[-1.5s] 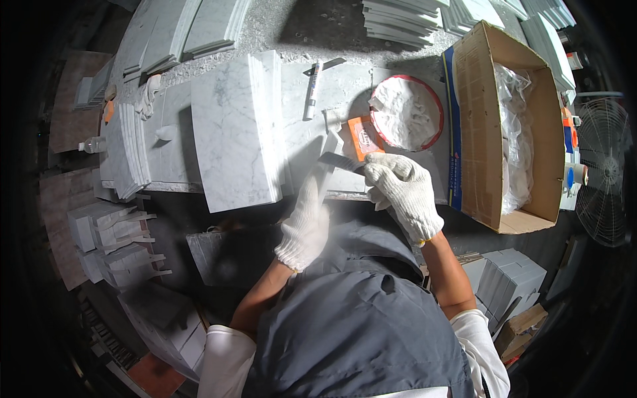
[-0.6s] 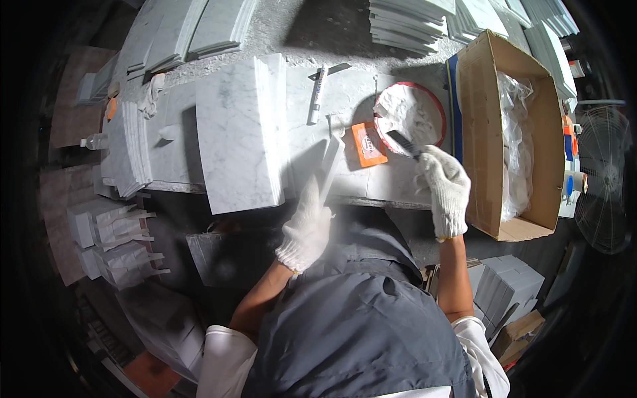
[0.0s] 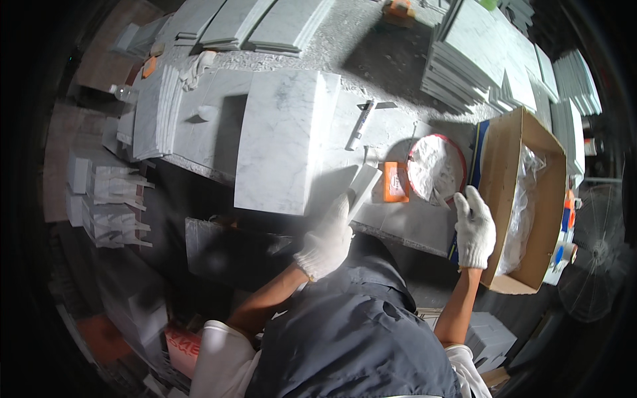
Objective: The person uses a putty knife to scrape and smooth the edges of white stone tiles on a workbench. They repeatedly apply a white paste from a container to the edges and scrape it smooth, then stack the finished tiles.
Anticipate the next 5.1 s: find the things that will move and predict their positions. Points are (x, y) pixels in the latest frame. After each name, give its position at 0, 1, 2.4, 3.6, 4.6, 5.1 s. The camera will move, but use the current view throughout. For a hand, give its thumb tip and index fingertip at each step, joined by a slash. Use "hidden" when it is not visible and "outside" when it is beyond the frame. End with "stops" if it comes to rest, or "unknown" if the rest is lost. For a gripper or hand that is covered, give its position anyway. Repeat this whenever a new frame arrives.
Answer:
white marble tile: (348, 206) (328, 235) (350, 214) (351, 214) (351, 213) (346, 213)
small white glue bottle: (205, 113) (212, 112) (413, 190) (409, 188) (411, 186) (441, 136)
left hand: (346, 229)/(342, 192) (357, 221)/(352, 201) (346, 225)/(348, 189) (348, 224)/(351, 189) (347, 224)/(351, 190) (347, 225)/(343, 185)
right hand: (458, 197)/(467, 190) (210, 112)/(216, 107) (417, 200)/(418, 176) (412, 189)/(413, 174) (414, 187)/(414, 172) (433, 148)/(426, 133)

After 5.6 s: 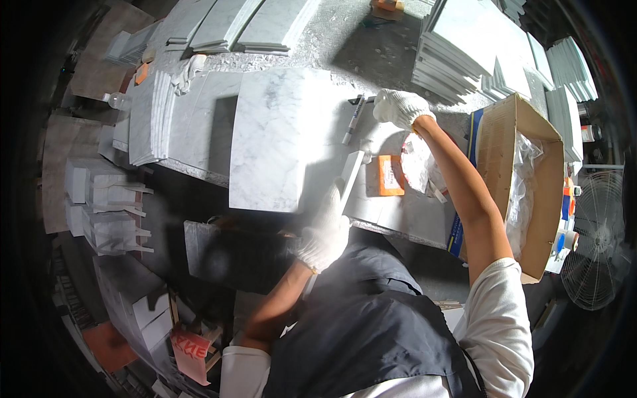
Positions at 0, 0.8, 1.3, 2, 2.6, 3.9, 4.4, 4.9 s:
white marble tile: (341, 199) (335, 209) (338, 234) (375, 201) (385, 203) (365, 213) (370, 210) (377, 210)
metal putty knife blade: (437, 193) (437, 193) (437, 193) (437, 193) (437, 193) (431, 181) (431, 179) (435, 178)
left hand: (339, 218)/(333, 180) (342, 216)/(335, 181) (351, 198)/(339, 183) (351, 180)/(333, 153) (352, 174)/(363, 169) (328, 180)/(349, 182) (336, 178)/(358, 180) (347, 176)/(366, 178)
right hand: (381, 112)/(382, 105) (378, 178)/(393, 143) (319, 251)/(340, 206) (397, 211)/(390, 208) (410, 216)/(405, 212) (436, 191)/(440, 185) (439, 188)/(437, 185) (446, 190)/(441, 185)

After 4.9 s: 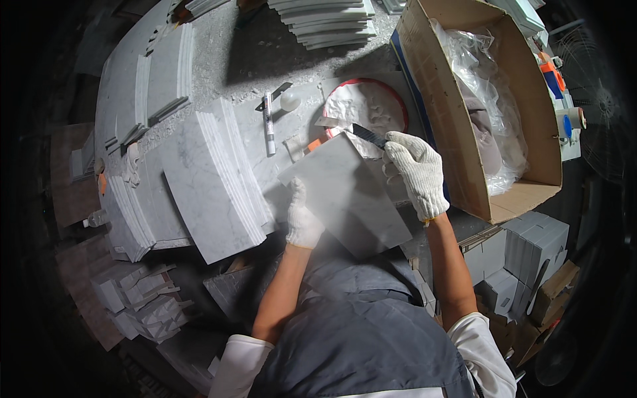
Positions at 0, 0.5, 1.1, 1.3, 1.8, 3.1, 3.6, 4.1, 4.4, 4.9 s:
right hand: (391, 144)/(386, 140) (386, 146)/(387, 139) (390, 145)/(390, 137) (398, 145)/(399, 136) (390, 149)/(386, 142) (398, 148)/(401, 139) (392, 145)/(392, 139) (391, 146)/(392, 136) (393, 148)/(393, 136) (404, 152)/(402, 142)

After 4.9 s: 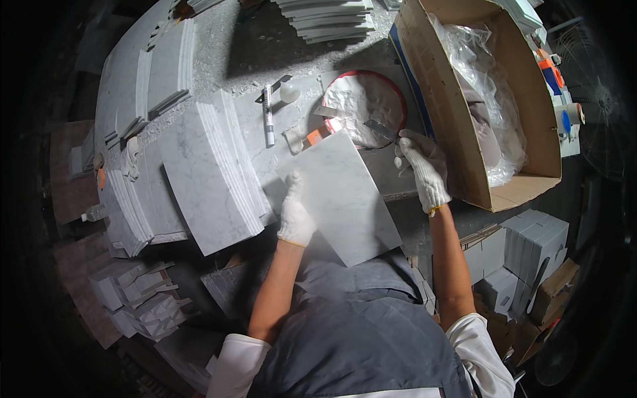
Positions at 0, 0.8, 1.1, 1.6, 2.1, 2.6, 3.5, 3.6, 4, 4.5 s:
white marble tile: (340, 196) (335, 198) (337, 197) (340, 195) (338, 195) (342, 196) (341, 198) (341, 200) (342, 209) (343, 212)
small white glue bottle: (290, 93) (290, 93) (290, 93) (290, 93) (290, 93) (290, 93) (368, 113) (376, 128) (390, 171) (386, 172)
right hand: (403, 143)/(401, 134) (392, 140)/(391, 139) (393, 138)/(390, 133) (391, 138)/(391, 129) (404, 137)/(406, 128) (393, 124)/(407, 102) (360, 128)/(369, 94) (370, 138)/(379, 104) (393, 178)/(397, 152) (389, 172)/(391, 153)

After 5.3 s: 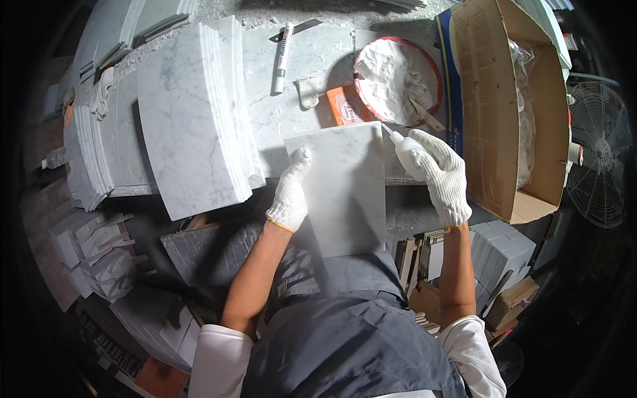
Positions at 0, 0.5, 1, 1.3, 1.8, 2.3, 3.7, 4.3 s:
white marble tile: (340, 187) (340, 187) (340, 186) (340, 186) (340, 187) (339, 186) (320, 203) (326, 202)
small white glue bottle: (409, 153) (408, 153) (408, 152) (408, 152) (408, 152) (439, 123) (334, 34) (340, 33)
left hand: (303, 153)/(316, 149) (302, 153)/(317, 149) (302, 152)/(317, 150) (302, 153)/(317, 150) (301, 152)/(318, 150) (296, 149)/(313, 146) (279, 143)/(301, 143) (294, 136)/(317, 140)
right hand: (412, 152)/(414, 134) (412, 152)/(412, 134) (411, 150)/(413, 134) (411, 149)/(413, 130) (411, 148)/(413, 130) (441, 124)/(429, 101) (355, 41)/(341, 15) (428, 131)/(441, 111)

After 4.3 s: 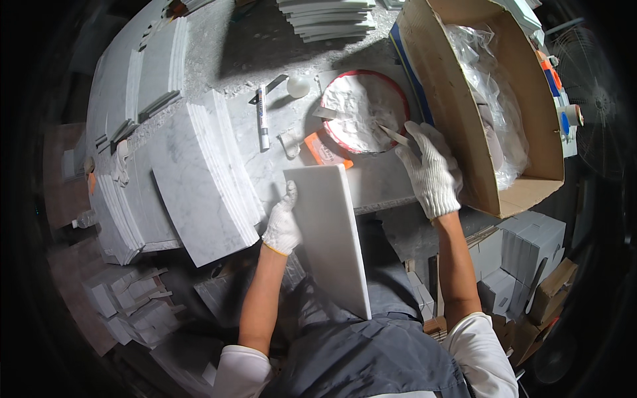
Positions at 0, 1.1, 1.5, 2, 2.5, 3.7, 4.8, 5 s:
metal putty knife blade: (396, 136) (376, 142) (379, 164) (374, 167) (379, 163) (388, 130) (376, 133) (376, 133)
small white glue bottle: (299, 86) (299, 86) (299, 86) (299, 86) (299, 86) (299, 86) (331, 78) (391, 148)
right hand: (404, 150)/(412, 127) (400, 144)/(397, 140) (409, 166)/(407, 154) (406, 172)/(404, 155) (411, 170)/(410, 155) (402, 139)/(402, 126) (327, 91)/(336, 62) (385, 162)/(384, 119)

